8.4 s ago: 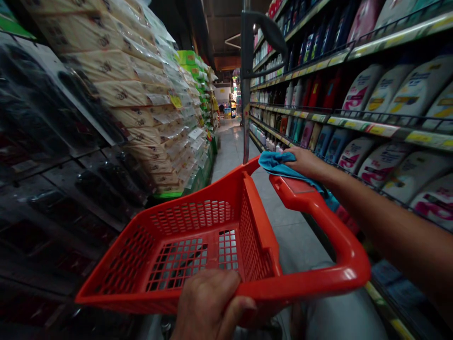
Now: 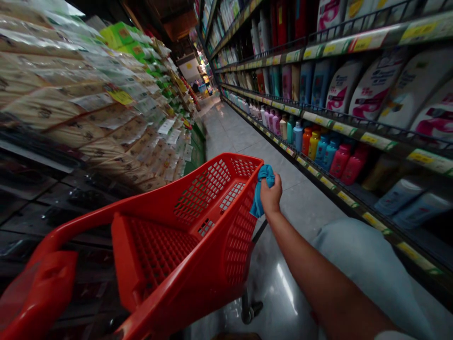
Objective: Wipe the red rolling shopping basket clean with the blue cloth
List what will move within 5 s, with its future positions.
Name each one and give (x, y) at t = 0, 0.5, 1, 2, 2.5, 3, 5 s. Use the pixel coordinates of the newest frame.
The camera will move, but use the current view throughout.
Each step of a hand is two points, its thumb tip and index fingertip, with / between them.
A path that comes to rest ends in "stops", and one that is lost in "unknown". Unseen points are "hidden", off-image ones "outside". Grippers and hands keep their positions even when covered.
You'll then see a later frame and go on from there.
red rolling shopping basket: hidden (184, 222) (191, 217) hidden hidden (200, 241) (194, 240)
blue cloth: (263, 186) (249, 205) (259, 209) (275, 172) (281, 180) (288, 189) (248, 225)
right hand: (264, 181)/(266, 177) (247, 200)/(251, 194) (264, 199)/(265, 196) (271, 178)/(271, 179) unknown

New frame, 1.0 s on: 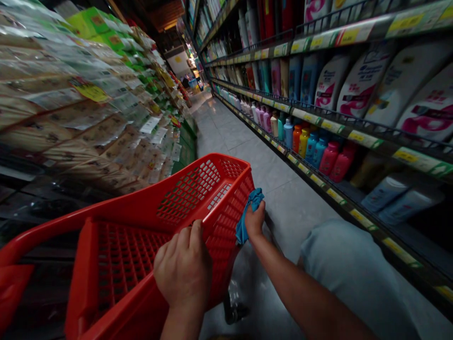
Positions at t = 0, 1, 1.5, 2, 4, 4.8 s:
red rolling shopping basket: (166, 231) hidden hidden (178, 257) (173, 255) (177, 269)
blue cloth: (248, 212) (263, 175) (269, 183) (275, 193) (237, 230) (155, 212)
right hand: (252, 202)/(254, 199) (259, 181)/(259, 182) unknown

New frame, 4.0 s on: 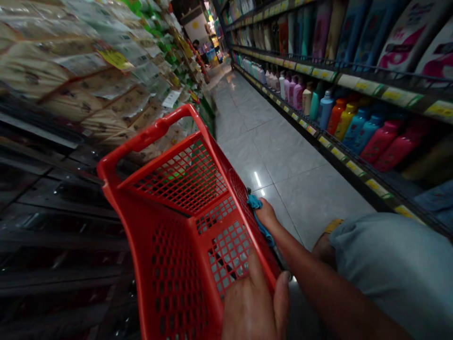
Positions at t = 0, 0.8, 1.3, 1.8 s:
red rolling shopping basket: (198, 227) (201, 239) hidden hidden
blue cloth: (258, 210) (179, 184) (135, 199) (167, 199)
left hand: (276, 282)/(259, 255) (129, 227)/(101, 216) unknown
right hand: (252, 202)/(251, 204) (170, 171)/(166, 170) (146, 200)/(128, 195) (176, 207)/(168, 203)

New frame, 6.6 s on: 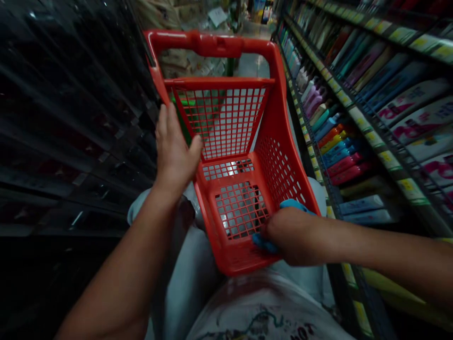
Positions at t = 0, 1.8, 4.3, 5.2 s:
red rolling shopping basket: (230, 165) (217, 129) (227, 112) (229, 109)
blue cloth: (280, 225) (264, 140) (266, 145) (320, 72)
left hand: (198, 142)/(183, 108) (252, 198)/(243, 196) (218, 148)/(215, 142) (208, 125)/(203, 133)
right hand: (279, 249)/(278, 249) (266, 140)/(269, 132) (275, 128)/(270, 132) (320, 60)/(321, 64)

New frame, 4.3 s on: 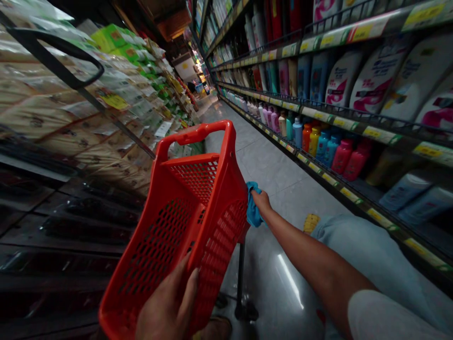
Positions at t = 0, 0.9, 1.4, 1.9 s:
red rolling shopping basket: (188, 222) (186, 222) (192, 226) (180, 228)
blue cloth: (253, 203) (245, 130) (244, 135) (223, 130)
left hand: (191, 277)/(191, 262) (165, 269)/(172, 265) (151, 256)/(155, 276) (208, 235)/(210, 237)
right hand: (249, 183)/(249, 187) (236, 126)/(242, 123) (238, 136)/(242, 141) (219, 132)/(226, 132)

